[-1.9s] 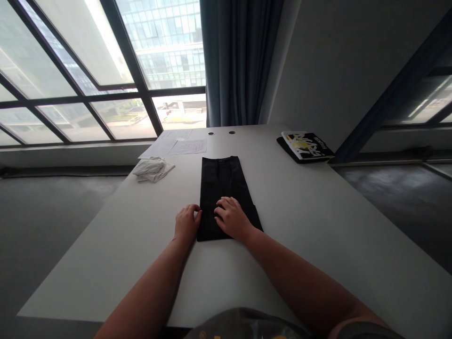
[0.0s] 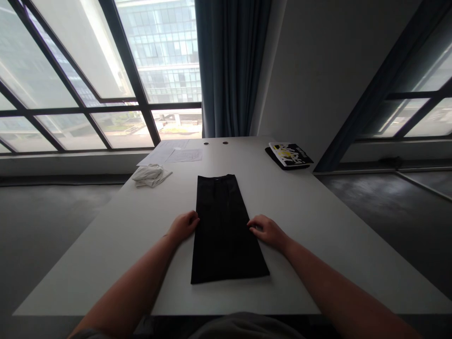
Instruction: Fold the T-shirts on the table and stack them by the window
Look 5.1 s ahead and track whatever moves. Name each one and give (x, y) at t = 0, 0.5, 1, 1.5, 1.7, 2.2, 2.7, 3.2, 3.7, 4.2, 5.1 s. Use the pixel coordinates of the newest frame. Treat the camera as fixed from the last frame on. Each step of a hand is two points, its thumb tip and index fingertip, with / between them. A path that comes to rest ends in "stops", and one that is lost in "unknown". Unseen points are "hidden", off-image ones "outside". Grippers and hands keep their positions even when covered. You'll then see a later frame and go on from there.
plain black T-shirt: (223, 222) (223, 223) (224, 221) (225, 227) (226, 229) (226, 230) (226, 233) (225, 230) (226, 231) (225, 230) (225, 220)
left hand: (198, 219)/(197, 220) (204, 185)/(204, 181) (201, 178)/(202, 172) (200, 203)/(202, 195) (199, 210)/(205, 208) (207, 196)/(211, 188) (213, 209)/(218, 200) (210, 204)/(215, 197) (198, 205)/(199, 205) (199, 285)/(202, 268) (199, 259)/(203, 248)
right hand: (252, 228)/(248, 227) (233, 187)/(232, 182) (236, 176)/(234, 173) (243, 199)/(238, 190) (248, 204)/(239, 205) (236, 201)/(231, 193) (238, 203)/(234, 192) (246, 199)/(241, 194) (247, 203)/(245, 204) (258, 278)/(246, 259) (260, 246)/(251, 242)

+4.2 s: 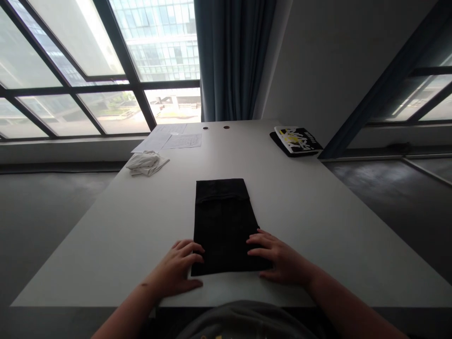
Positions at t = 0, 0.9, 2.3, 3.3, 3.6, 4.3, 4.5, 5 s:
left hand: (198, 279)/(202, 263) (198, 252)/(202, 242) (203, 205)/(207, 199) (221, 205)/(219, 205) (219, 206)/(211, 209) (216, 204)/(212, 208) (214, 202)/(209, 206) (214, 201)/(210, 204)
right hand: (260, 273)/(248, 254) (263, 240)/(253, 236) (253, 205)/(250, 198) (245, 206)/(246, 207) (245, 206)/(246, 208) (250, 204)/(247, 197) (248, 216)/(242, 203) (248, 216)/(240, 201)

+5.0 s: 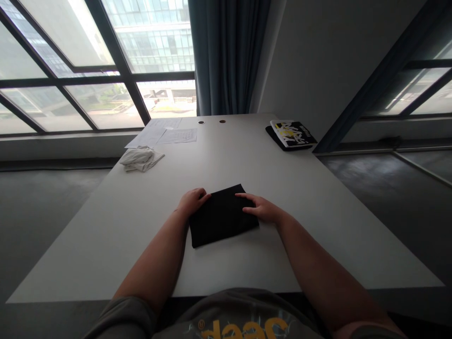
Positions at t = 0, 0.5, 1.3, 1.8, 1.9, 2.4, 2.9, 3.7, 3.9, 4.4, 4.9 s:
plain black T-shirt: (222, 215) (226, 211) (257, 126) (291, 130) stops
white T-shirt: (140, 159) (140, 159) (140, 159) (140, 159) (140, 159) (140, 159) (140, 159) (139, 158) (150, 159) (216, 184) (218, 187)
left hand: (209, 195)/(206, 198) (207, 193)/(209, 195) (229, 197)/(230, 196) (241, 200)/(247, 189) (241, 199)/(247, 187) (242, 194)/(245, 183) (214, 175)/(209, 167) (159, 163)/(152, 161) (169, 165)/(163, 164) (219, 201)/(213, 194) (208, 195)/(211, 191)
right hand: (243, 209)/(235, 195) (242, 197)/(230, 185) (267, 109)/(257, 98) (298, 132)/(308, 125) (299, 139)/(310, 132) (290, 145)/(303, 141) (258, 169)/(262, 161) (229, 181)/(234, 170) (229, 180)/(234, 170) (230, 188)/(230, 178) (236, 182)/(235, 183)

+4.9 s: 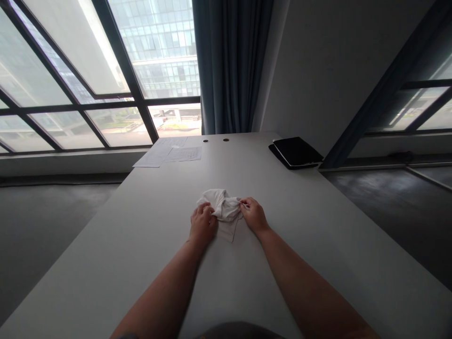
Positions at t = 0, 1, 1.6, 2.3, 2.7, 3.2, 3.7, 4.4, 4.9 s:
white T-shirt: (222, 208) (238, 212) (234, 214) (234, 213) (225, 222) (225, 228) (224, 226) (221, 230) (219, 231)
left hand: (212, 218)/(215, 213) (218, 219)/(220, 205) (209, 213)/(209, 211) (216, 220)/(221, 211) (191, 208)/(193, 210) (218, 217)/(221, 219) (209, 220)/(206, 206) (209, 218)/(210, 211) (204, 213)/(204, 216)
right hand: (241, 204)/(239, 204) (258, 199)/(256, 188) (245, 203)/(243, 201) (258, 198)/(257, 197) (244, 212)/(236, 215) (232, 219)/(237, 227) (236, 215)/(237, 216) (233, 217)/(233, 219) (230, 230)/(230, 229)

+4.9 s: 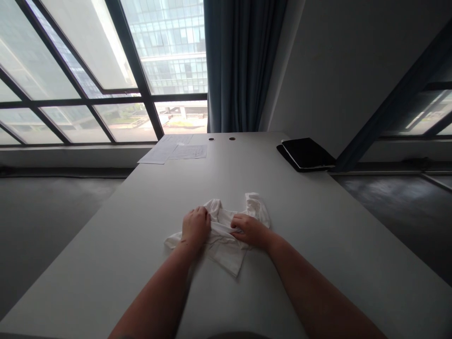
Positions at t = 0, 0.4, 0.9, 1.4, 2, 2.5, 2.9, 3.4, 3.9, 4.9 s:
white T-shirt: (223, 234) (224, 229) (225, 242) (230, 240) (241, 222) (232, 218) (233, 215) (218, 204) (220, 199) (222, 198)
left hand: (208, 214)/(208, 216) (176, 197)/(177, 198) (212, 218)/(212, 215) (203, 207)/(203, 206) (207, 212)/(207, 211) (203, 204)/(198, 195) (231, 244)/(232, 238) (190, 209)/(190, 207) (200, 209)/(199, 208) (205, 212)/(205, 209)
right hand: (234, 233)/(234, 232) (249, 222)/(255, 223) (234, 229)/(234, 233) (242, 227)/(243, 229) (270, 197)/(272, 201) (251, 210)/(251, 192) (245, 221)/(240, 210) (256, 222)/(250, 211) (270, 208)/(265, 206) (282, 196)/(288, 193)

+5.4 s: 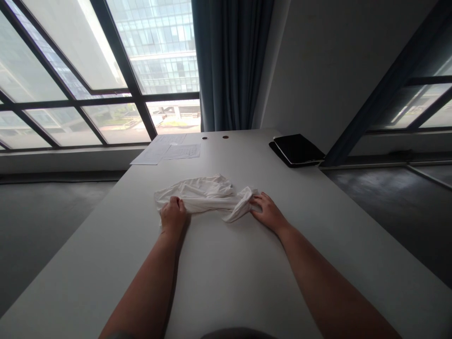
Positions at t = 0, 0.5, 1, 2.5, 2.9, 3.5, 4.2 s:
white T-shirt: (210, 197) (205, 199) (198, 199) (203, 200) (204, 203) (199, 204) (194, 205)
left hand: (181, 201)/(180, 200) (215, 216)/(219, 206) (213, 218)/(222, 208) (205, 206)/(204, 209) (207, 212)/(202, 219) (210, 217)/(214, 207) (180, 198)/(175, 195)
right hand: (251, 211)/(249, 203) (233, 221)/(231, 199) (234, 220)/(234, 224) (253, 196)/(253, 200) (269, 192)/(265, 197) (240, 215)/(236, 215) (223, 216)/(214, 207)

